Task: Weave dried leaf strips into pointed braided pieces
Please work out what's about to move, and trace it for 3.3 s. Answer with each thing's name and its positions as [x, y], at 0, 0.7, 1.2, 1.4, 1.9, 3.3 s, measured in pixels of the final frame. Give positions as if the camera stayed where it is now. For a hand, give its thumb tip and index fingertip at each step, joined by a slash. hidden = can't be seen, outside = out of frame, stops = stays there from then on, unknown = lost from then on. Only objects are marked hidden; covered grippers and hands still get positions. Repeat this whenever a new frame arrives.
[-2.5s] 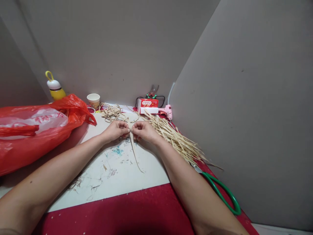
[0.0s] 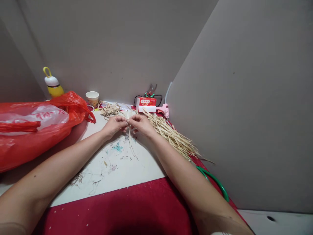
tangle of twisted leaf cord: [111, 111] [116, 109] [109, 112] [107, 119] stops
left hand: [131, 124]/[128, 123] [130, 123]/[130, 121] [126, 117]/[128, 116] [120, 107]/[123, 109] [102, 84]/[115, 89] [75, 34]/[102, 38]
right hand: [126, 120]/[130, 122] [172, 120]/[175, 123] unknown

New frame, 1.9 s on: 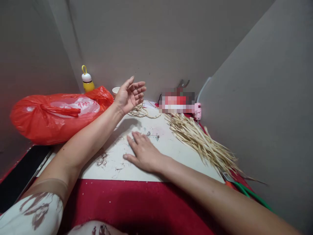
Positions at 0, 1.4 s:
left hand: [132, 76]/[145, 82] [116, 27]/[141, 27]
right hand: [124, 157]/[126, 140] [109, 173]/[104, 168]

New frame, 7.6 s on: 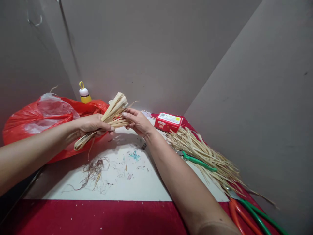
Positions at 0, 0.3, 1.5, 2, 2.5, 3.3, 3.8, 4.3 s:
bundle of wide dried husks: [104, 121] [100, 118] [110, 125] [90, 110] [87, 105] [93, 104] [114, 115] [120, 118]
left hand: [116, 130]/[111, 132] [111, 122]/[108, 124] [122, 126]/[122, 127] [101, 113]/[98, 112] [102, 110]/[100, 109] [109, 113]/[106, 112] [123, 126]/[121, 124] [128, 127]/[129, 124]
right hand: [122, 113]/[122, 112] [140, 100]/[142, 104] [130, 101]/[133, 103] [149, 81]/[148, 84] [97, 147]/[95, 149] [112, 134]/[104, 126] [176, 115]/[173, 120] [221, 140]/[218, 141]

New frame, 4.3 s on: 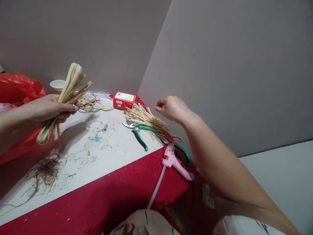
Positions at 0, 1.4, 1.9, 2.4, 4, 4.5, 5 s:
bundle of wide dried husks: [63, 103] [98, 130] [108, 132] [109, 133] [79, 133] [90, 128] [68, 130]
pink hot glue gun: [175, 162] [211, 172] outside outside hidden [169, 138] [169, 138]
left hand: [78, 113]/[77, 109] [107, 126]/[105, 127] [110, 122]/[105, 119] [107, 126]/[104, 119] [79, 125]/[75, 131] [93, 128]/[90, 124] [80, 124]/[72, 124]
right hand: [156, 108]/[155, 110] [202, 176]/[202, 162] outside/[223, 228] outside [114, 114]/[114, 113] [86, 103]/[87, 110] [107, 114]/[106, 118]

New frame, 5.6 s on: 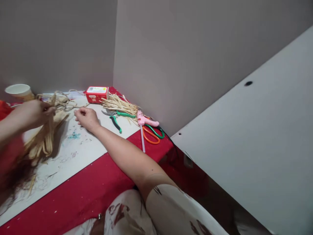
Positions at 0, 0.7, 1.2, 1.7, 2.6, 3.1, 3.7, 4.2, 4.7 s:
bundle of wide dried husks: [45, 136] [48, 135] [38, 141] [44, 141] [46, 138] stops
red and white tissue pack: [97, 95] [97, 95] [97, 95] [97, 95] [90, 76] [77, 92] [103, 90] [106, 90] [106, 90]
left hand: [55, 108]/[51, 112] [65, 109]/[62, 114] [52, 113]/[46, 113] [49, 122]/[47, 116] [65, 107]/[57, 93] [70, 86]/[72, 91] [54, 106]/[48, 104] [53, 107]/[49, 102] [54, 99]/[52, 96]
right hand: [73, 111]/[76, 116] [62, 118]/[67, 118] [69, 114]/[70, 117] [83, 95]/[84, 89] [93, 73]/[90, 79] [78, 89]/[78, 84] [100, 87]/[103, 82] [63, 99]/[63, 94] [73, 90]/[74, 86]

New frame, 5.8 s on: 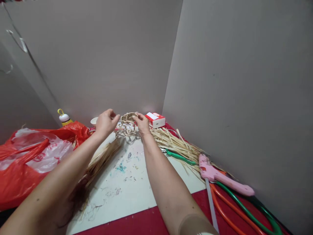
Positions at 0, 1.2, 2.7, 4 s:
tangle of twisted leaf cord: [128, 129] [128, 136] [124, 135] [127, 138]
left hand: [117, 116]/[115, 118] [125, 126]/[121, 126] [118, 120]/[115, 120] [125, 123]/[123, 125]

